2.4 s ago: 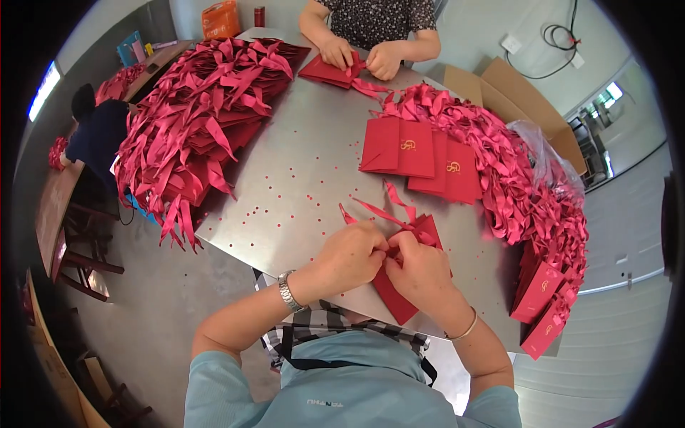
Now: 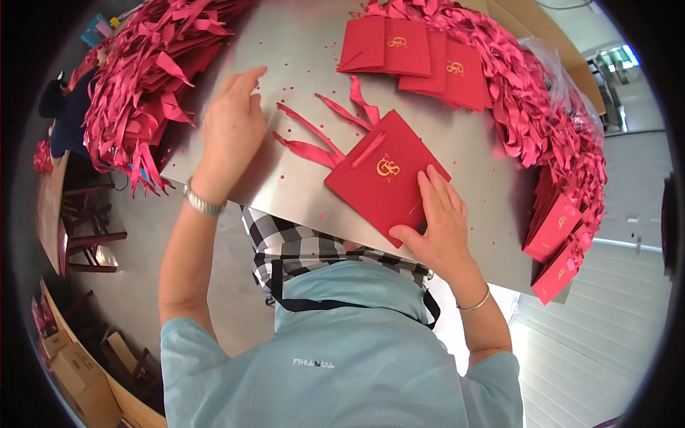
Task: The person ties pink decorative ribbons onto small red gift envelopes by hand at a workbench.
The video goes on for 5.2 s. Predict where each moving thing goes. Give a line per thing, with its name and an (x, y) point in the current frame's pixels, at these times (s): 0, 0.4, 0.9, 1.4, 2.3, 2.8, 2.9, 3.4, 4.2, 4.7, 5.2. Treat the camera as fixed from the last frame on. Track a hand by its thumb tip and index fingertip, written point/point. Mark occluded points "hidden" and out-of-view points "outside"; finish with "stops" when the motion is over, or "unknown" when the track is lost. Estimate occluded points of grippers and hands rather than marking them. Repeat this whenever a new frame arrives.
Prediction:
red paper gift bag with gold logo: (387, 178) (391, 184) (391, 208) (403, 201) (401, 209) (427, 186) (426, 192) (550, 240) (547, 238) (547, 245) (547, 245)
red paper gift bag with gold logo: (557, 277) (557, 277) (557, 277) (557, 277) (557, 277) (557, 277) (557, 277) (557, 277) (557, 277) (559, 269) (567, 248)
pink satin ribbon: (368, 149) (368, 153) (362, 160) (388, 162) (395, 173) (424, 147) (418, 156) (569, 225) (559, 226) stops
left hand: (260, 98)/(269, 73) (361, 164)/(358, 152) (361, 166)/(359, 161) (378, 167)/(375, 160) (388, 178)/(378, 174) (382, 151)/(351, 114) (394, 153)/(370, 111) (441, 188)/(446, 157) (438, 223)/(453, 207) (446, 232)/(459, 218) (450, 238)/(462, 228)
right hand: (394, 231)/(425, 176) (397, 227)/(418, 180) (374, 160)/(378, 156) (418, 138)/(419, 137) (438, 133)/(431, 127) (457, 193)/(452, 174) (450, 205)/(447, 184) (562, 255)/(577, 244) (506, 243)/(539, 236) (533, 271)/(553, 272) (555, 252)/(563, 248)

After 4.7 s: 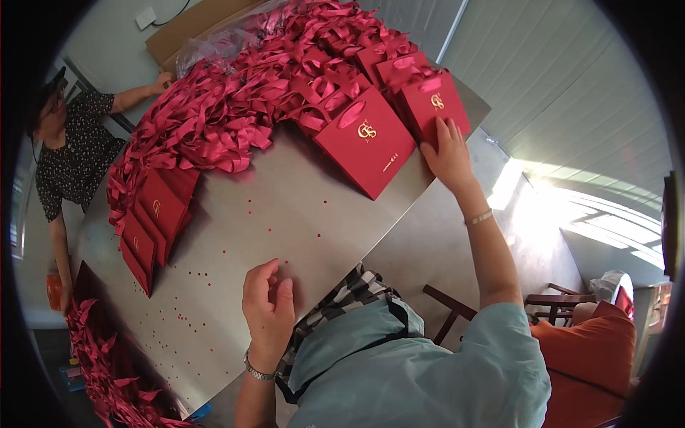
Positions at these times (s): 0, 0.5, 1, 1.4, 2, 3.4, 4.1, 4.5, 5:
red paper gift bag with gold logo: (138, 248) (138, 248) (138, 248) (138, 248) (138, 248) (214, 324) (216, 317) (223, 311) (228, 310)
red paper gift bag with gold logo: (437, 108) (416, 86) (427, 106) (432, 116) stops
pink satin ribbon: hidden hidden hidden hidden hidden (292, 229) (207, 220) (268, 251) (259, 259)
left hand: (285, 282)/(276, 264) (293, 280)/(287, 265) (288, 283)/(283, 268) (288, 283)/(283, 268) (274, 288)/(266, 272) (218, 308)/(198, 284) (185, 296)/(170, 291) (188, 318)/(171, 312) (198, 310)/(184, 298)
right hand: (423, 146)/(438, 117) (414, 106)/(416, 91) (435, 106)/(437, 102) (444, 107)/(444, 103) (255, 170)/(242, 166) (221, 206)/(214, 193) (213, 227)/(212, 223) (209, 260)/(207, 254) (200, 272)/(194, 272)

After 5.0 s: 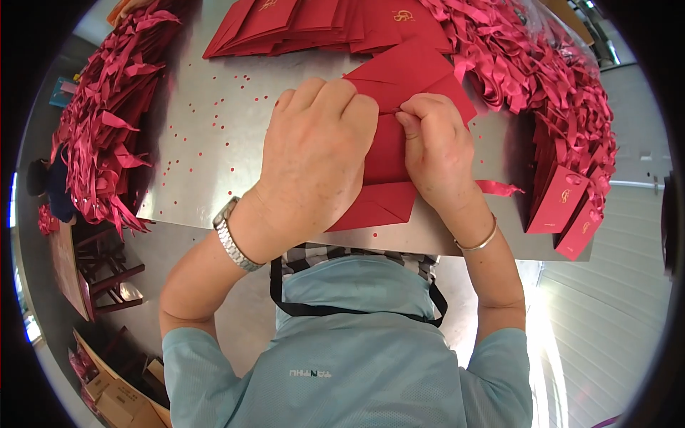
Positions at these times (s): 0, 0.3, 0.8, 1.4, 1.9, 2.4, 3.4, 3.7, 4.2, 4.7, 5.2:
red paper gift bag with gold logo: (366, 171) (352, 184) (346, 193) (345, 205) (344, 205) (333, 208) (334, 210) (329, 209) (336, 218) (332, 231) (323, 238)
pink satin ribbon: (490, 187) (503, 194) (476, 183) (490, 186) (473, 189) (467, 191) (379, 172) (416, 183) (365, 186) stops
left hand: (352, 139)/(364, 114) (356, 139)/(357, 124) (346, 150)/(354, 144) (341, 151)/(352, 145) (328, 154)/(338, 142) (332, 156)/(343, 154) (287, 197)/(282, 180) (281, 191)/(276, 177) (289, 194)/(285, 184) (291, 201)/(295, 193) (290, 202)/(292, 198)
right hand: (397, 114)/(406, 110) (409, 116)/(418, 111) (371, 149)/(383, 147) (368, 148)/(377, 148) (355, 146)/(358, 136) (344, 168)/(355, 148) (392, 187)/(387, 142) (478, 223)/(473, 188) (397, 250)/(389, 235) (325, 216)/(327, 211) (321, 213)/(324, 215)

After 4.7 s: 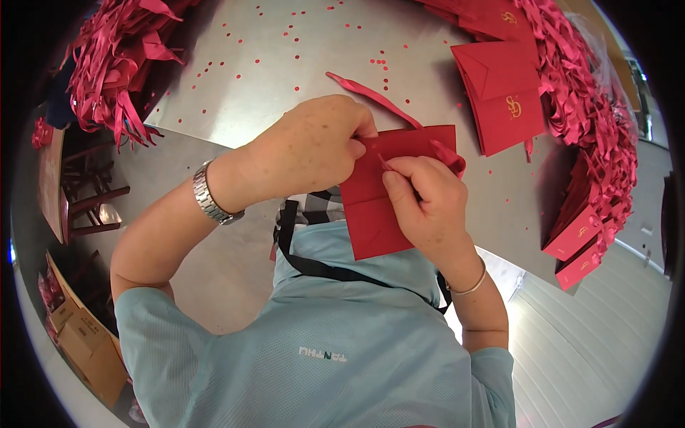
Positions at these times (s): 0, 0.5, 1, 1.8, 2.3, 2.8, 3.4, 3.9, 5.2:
red paper gift bag with gold logo: (394, 193) (386, 198) (389, 192) (403, 157) (408, 154) (405, 156) (400, 155) (400, 165) (385, 138)
pink satin ribbon: (449, 157) (448, 155) (454, 132) (466, 131) (437, 167) (382, 119) (369, 123) (323, 60) (352, 31)
left hand: (354, 147)/(359, 139) (354, 148)/(356, 144) (358, 142)/(365, 136) (357, 140)/(369, 138) (341, 130)/(346, 133) (260, 78)/(266, 75) (314, 57)/(312, 56) (400, 122)/(432, 105) (371, 92)/(366, 66)
right hand: (390, 174)/(393, 169) (387, 170)/(391, 173) (383, 153)/(402, 164) (381, 160)/(390, 126) (429, 206)/(470, 167) (401, 211)/(438, 160) (401, 212)/(434, 162) (391, 217)/(423, 165) (525, 190)/(534, 179)

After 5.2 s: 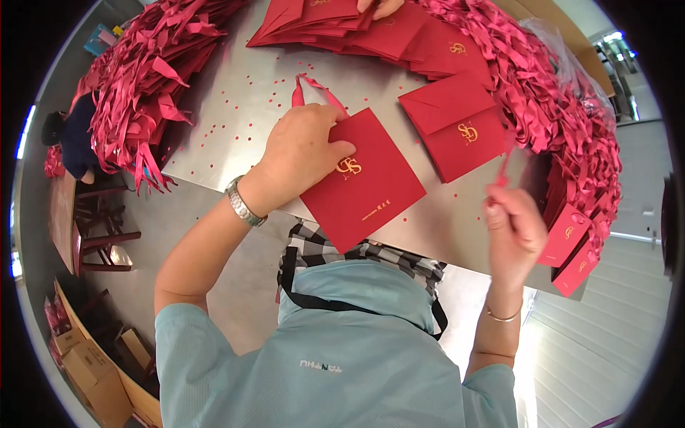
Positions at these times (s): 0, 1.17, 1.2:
red paper gift bag with gold logo: (359, 180) (364, 194) (365, 195)
pink satin ribbon: (321, 92) (334, 108) (334, 108)
pink satin ribbon: (505, 166) (466, 156) (466, 156)
left hand: (341, 142)/(336, 120) (358, 156)/(364, 147) (359, 156)/(364, 147)
right hand: (484, 201)/(489, 189) (379, 155)/(385, 156) (380, 154)/(385, 156)

